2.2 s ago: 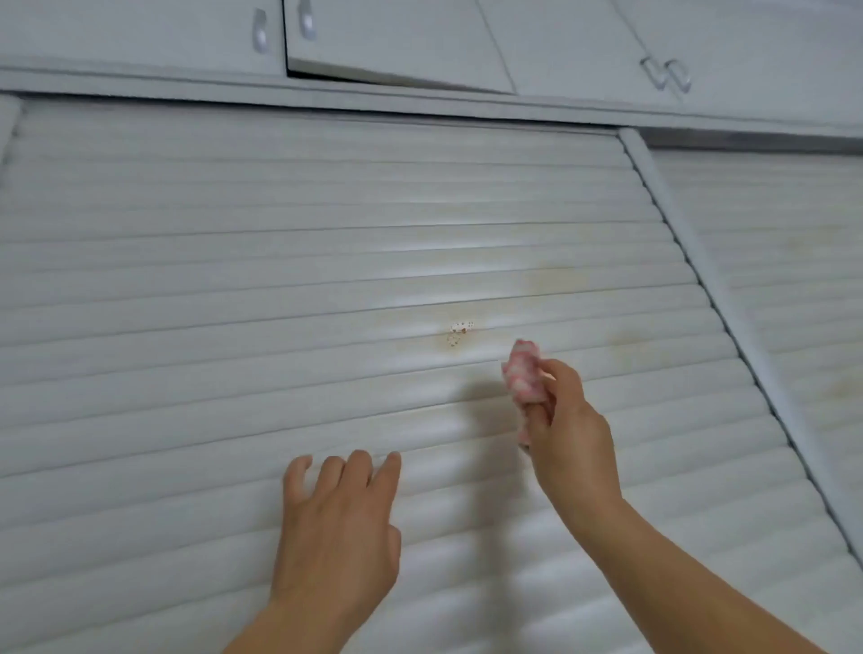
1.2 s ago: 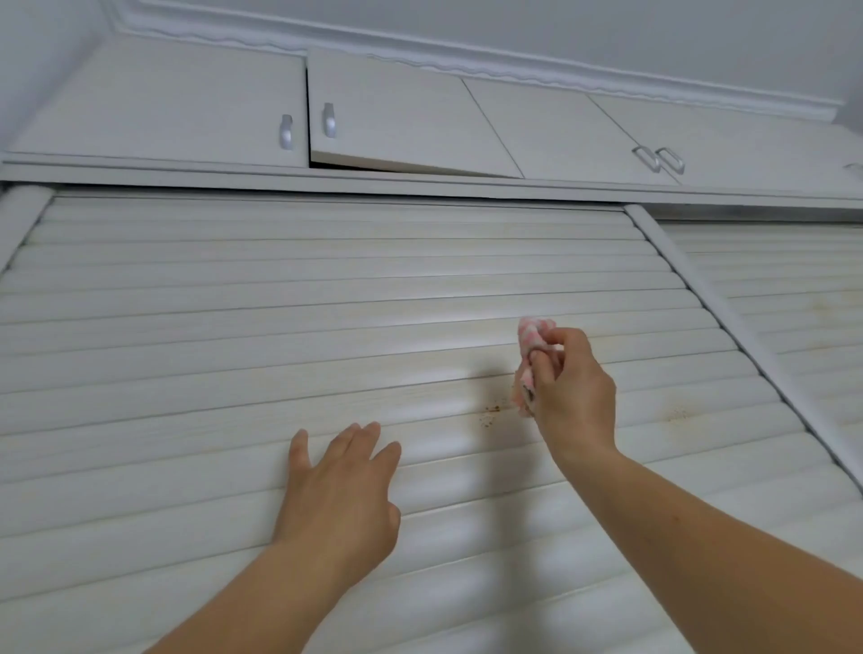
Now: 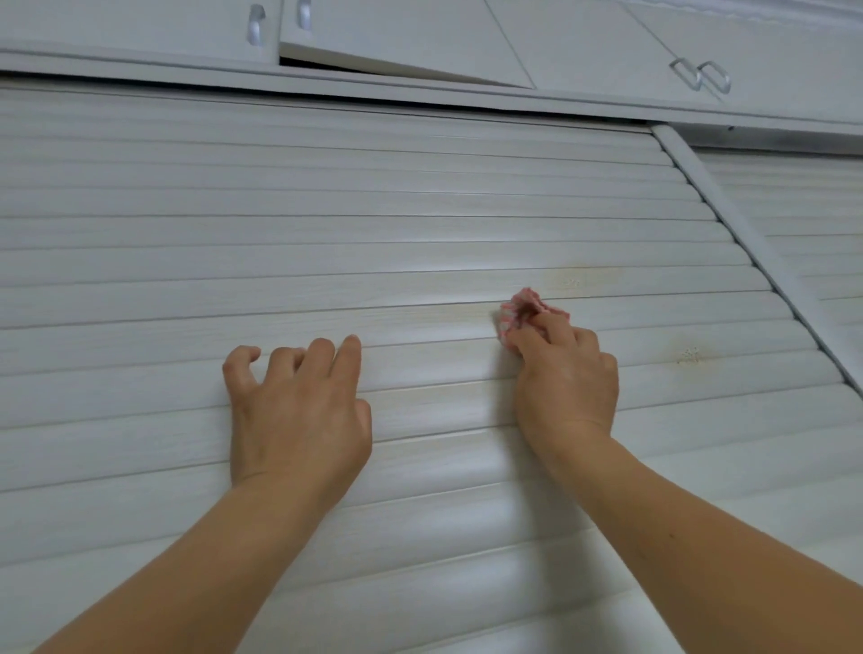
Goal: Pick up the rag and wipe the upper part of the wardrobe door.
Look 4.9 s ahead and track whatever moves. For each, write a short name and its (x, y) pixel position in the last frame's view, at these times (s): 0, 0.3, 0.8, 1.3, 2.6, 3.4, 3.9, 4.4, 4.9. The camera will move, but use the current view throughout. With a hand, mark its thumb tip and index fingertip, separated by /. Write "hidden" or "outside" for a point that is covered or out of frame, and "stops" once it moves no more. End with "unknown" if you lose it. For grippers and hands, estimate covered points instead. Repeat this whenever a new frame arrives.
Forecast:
pink rag: (523, 316) (486, 319) (477, 285) (404, 288) (486, 360) (574, 281) (567, 283) (497, 270) (576, 261)
left hand: (340, 395)/(337, 358) (344, 390)/(340, 342) (335, 386)/(330, 340) (324, 382)/(323, 334) (326, 399)/(359, 341) (463, 351)/(477, 300) (470, 344)/(470, 323) (470, 330)/(456, 324) (464, 310)/(466, 295)
right hand: (538, 353)/(510, 323) (500, 383)/(485, 348) (469, 304)/(453, 315) (404, 330)/(388, 317) (494, 401)/(469, 380) (566, 316)/(548, 281) (550, 313)/(540, 285) (493, 312)/(471, 272) (583, 290)/(558, 265)

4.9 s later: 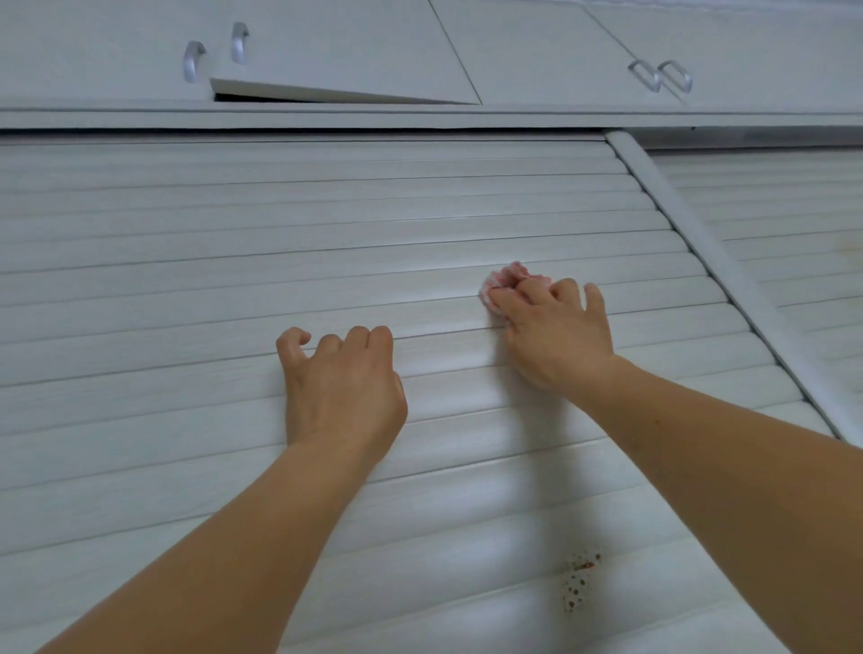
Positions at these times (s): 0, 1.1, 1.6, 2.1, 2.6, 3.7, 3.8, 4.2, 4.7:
pink rag: (508, 286) (637, 271) (485, 264) (510, 244) (600, 230) (562, 304) (588, 303) (718, 299) (624, 335)
left hand: (372, 352)/(382, 333) (458, 347)/(460, 300) (470, 343)/(461, 316) (485, 326)/(487, 284) (519, 322)/(519, 283) (542, 367)/(533, 310) (541, 369)/(534, 311) (544, 371)/(538, 316) (545, 412)/(529, 362)
right hand: (515, 316)/(492, 290) (633, 301)/(611, 287) (492, 301)/(469, 261) (506, 288)/(486, 248) (588, 259)/(580, 224) (572, 339)/(539, 310) (599, 333)/(566, 308) (717, 326)/(697, 308) (628, 372)/(600, 360)

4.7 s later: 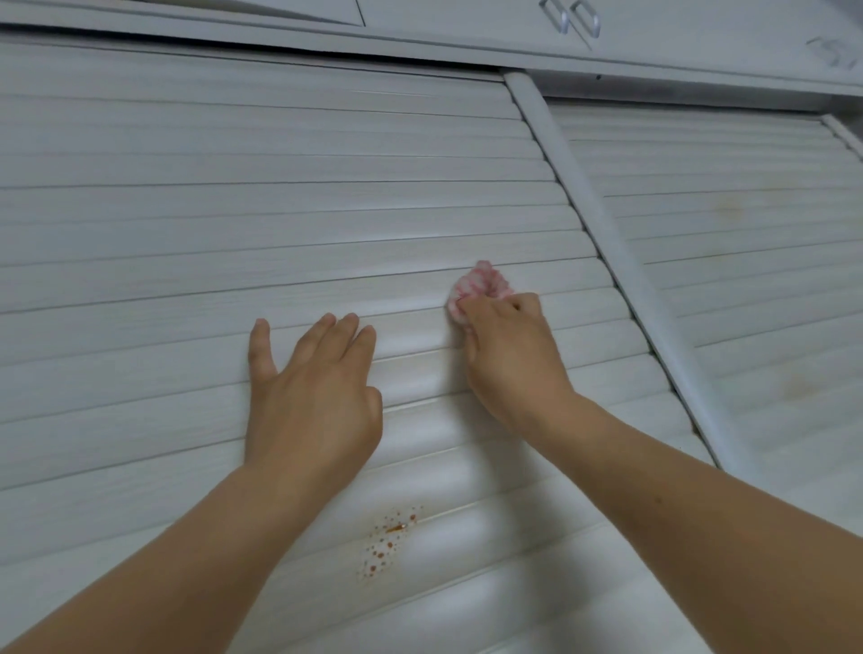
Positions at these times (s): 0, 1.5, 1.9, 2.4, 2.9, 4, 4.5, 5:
pink rag: (479, 290) (495, 330) (402, 338) (518, 325) (631, 310) (598, 349) (384, 381) (317, 395)
left hand: (364, 373)/(369, 319) (393, 396)/(393, 366) (353, 406)/(375, 322) (366, 413)/(386, 340) (377, 401)/(392, 333) (318, 473)/(351, 386) (200, 566)/(233, 439) (121, 649)/(188, 502)
right hand: (476, 329)/(460, 317) (504, 348)/(486, 354) (399, 345)/(391, 348) (532, 339)/(509, 342) (631, 340)/(617, 316) (618, 395)/(580, 358) (418, 422)/(358, 352) (348, 435)/(294, 379)

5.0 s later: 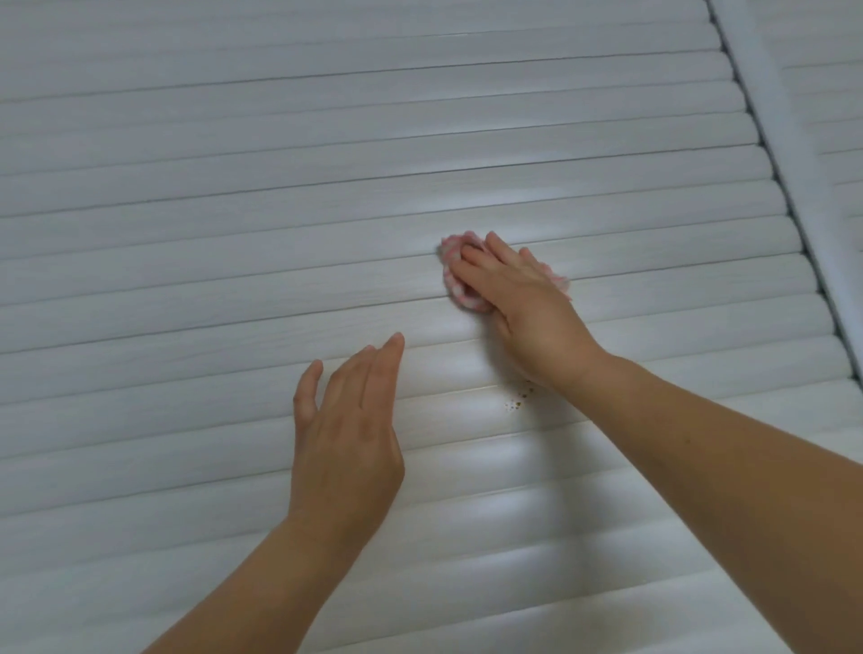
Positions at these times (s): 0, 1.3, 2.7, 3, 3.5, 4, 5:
pink rag: (472, 270) (624, 340) (528, 386) (510, 345) (368, 399) (568, 423) (738, 351)
left hand: (361, 421)/(388, 339) (403, 424)/(423, 353) (360, 442)/(382, 354) (324, 445)/(330, 348) (312, 451)/(319, 370) (383, 474)/(412, 388) (515, 460)/(539, 390)
right hand: (499, 303)/(450, 256) (643, 352)/(617, 358) (536, 389)/(519, 387) (527, 355)/(504, 335) (390, 441)/(358, 396) (597, 453)/(558, 416) (751, 387)/(730, 333)

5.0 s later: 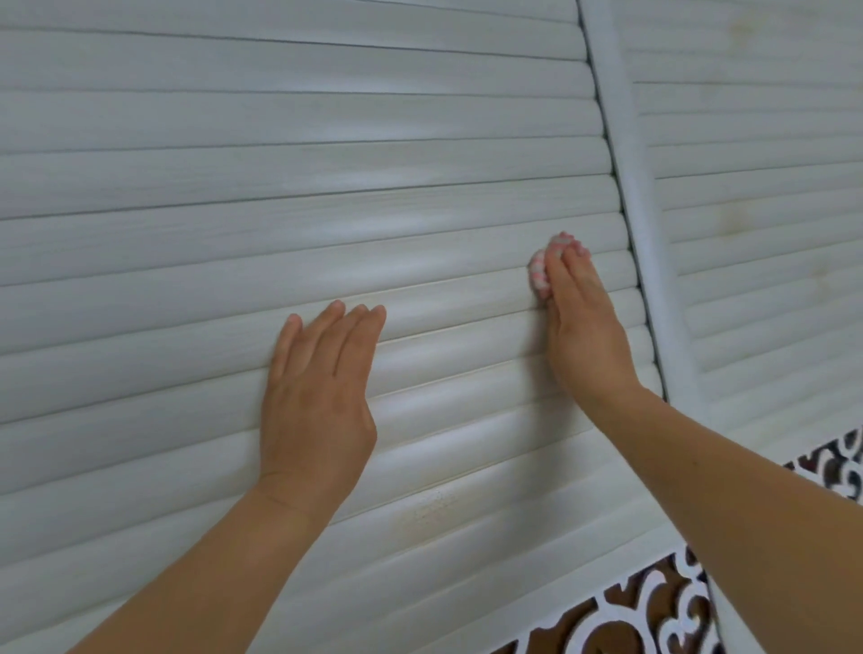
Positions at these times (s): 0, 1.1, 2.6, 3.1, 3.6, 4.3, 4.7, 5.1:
pink rag: (556, 266) (280, 442) (375, 453) (241, 571) (420, 503) (429, 490) (430, 481) (611, 420)
left hand: (331, 378)/(361, 306) (168, 510)/(201, 395) (96, 636)/(132, 511) outside/(166, 559) (258, 648)/(302, 535) (284, 623)/(320, 519) (337, 582)/(363, 489) (357, 579)/(380, 485)
right hand: (563, 298)/(551, 249) (305, 508)/(274, 434) (408, 502)/(367, 428) (274, 628)/(232, 565) (449, 526)/(420, 480) (443, 496)/(433, 471) (445, 494)/(438, 485) (626, 416)/(611, 409)

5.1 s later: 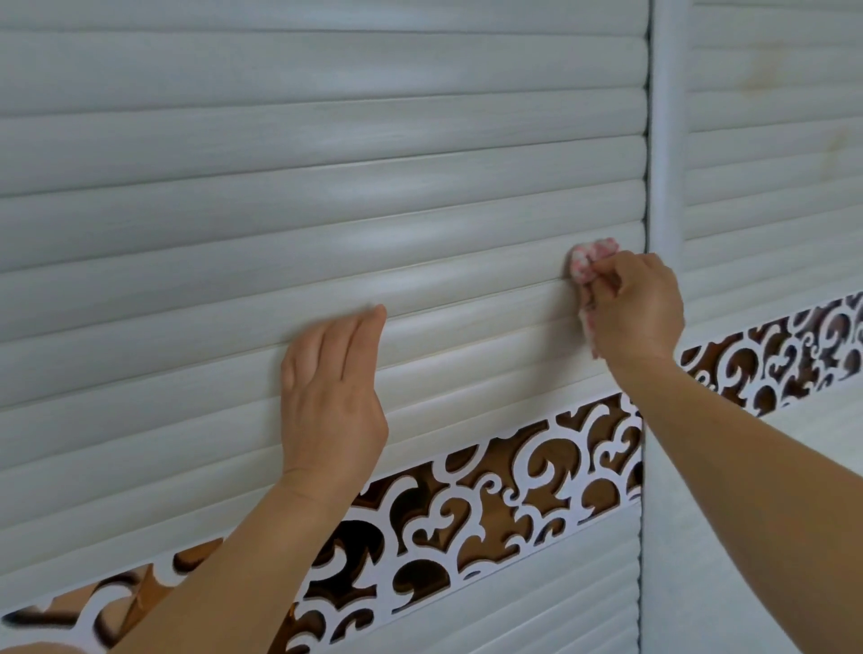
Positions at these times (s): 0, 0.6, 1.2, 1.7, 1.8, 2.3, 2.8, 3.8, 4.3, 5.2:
pink rag: (591, 272) (523, 296) (362, 370) (503, 339) (452, 353) (484, 344) (361, 422) (308, 439) (496, 382) (593, 355)
left hand: (343, 379)/(364, 307) (351, 382)/(370, 309) (312, 400)/(328, 329) (307, 411)/(327, 326) (308, 411)/(327, 326) (272, 428)/(306, 344) (305, 416)/(309, 353) (254, 446)/(277, 380) (304, 456)/(344, 391) (445, 410)/(468, 354)
right hand: (605, 267)/(593, 262) (513, 315)/(515, 284) (371, 395)/(351, 368) (490, 349)/(475, 341) (441, 356)/(430, 359) (472, 360)/(460, 346) (355, 460)/(331, 423) (332, 460)/(305, 419) (519, 414)/(498, 371) (600, 346)/(580, 343)

